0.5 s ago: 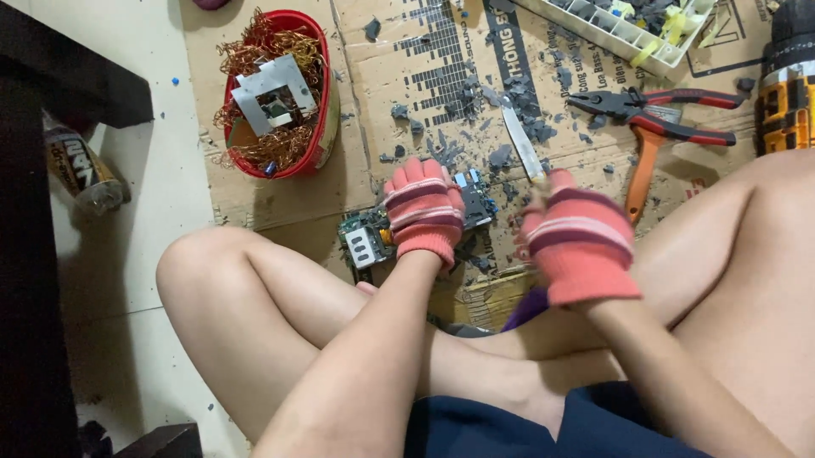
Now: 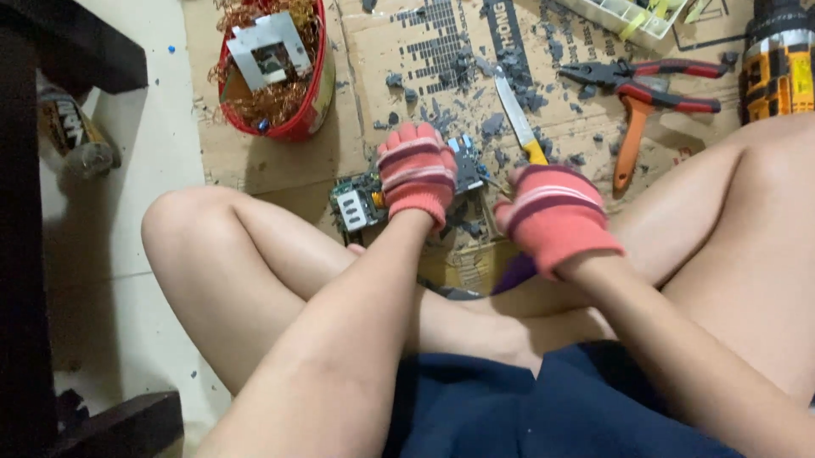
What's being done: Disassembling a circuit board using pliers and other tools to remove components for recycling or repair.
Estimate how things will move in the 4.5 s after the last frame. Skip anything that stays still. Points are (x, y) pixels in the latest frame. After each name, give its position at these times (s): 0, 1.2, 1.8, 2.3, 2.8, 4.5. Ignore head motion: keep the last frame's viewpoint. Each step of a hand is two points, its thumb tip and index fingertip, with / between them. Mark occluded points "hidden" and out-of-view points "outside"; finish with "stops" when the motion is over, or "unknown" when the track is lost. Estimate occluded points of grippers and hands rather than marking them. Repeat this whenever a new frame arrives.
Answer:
green circuit board with black and metal parts: (410, 188) (412, 188) (418, 175) (401, 161) (404, 157) (403, 134)
red and black pliers: (637, 81) (639, 82) (634, 49) (516, 139) (518, 125) outside
screwdriver with beige handle: (512, 196) (586, 117) stops
left hand: (446, 151)/(429, 147) (463, 209)/(418, 146) (452, 203)/(408, 141) (441, 187)/(366, 127) (447, 181)/(382, 116) (445, 159)/(369, 90)
right hand: (497, 207)/(507, 193) (629, 134)/(668, 79) (632, 104)/(621, 89) (533, 203)/(536, 169) (540, 201)/(555, 170) outside

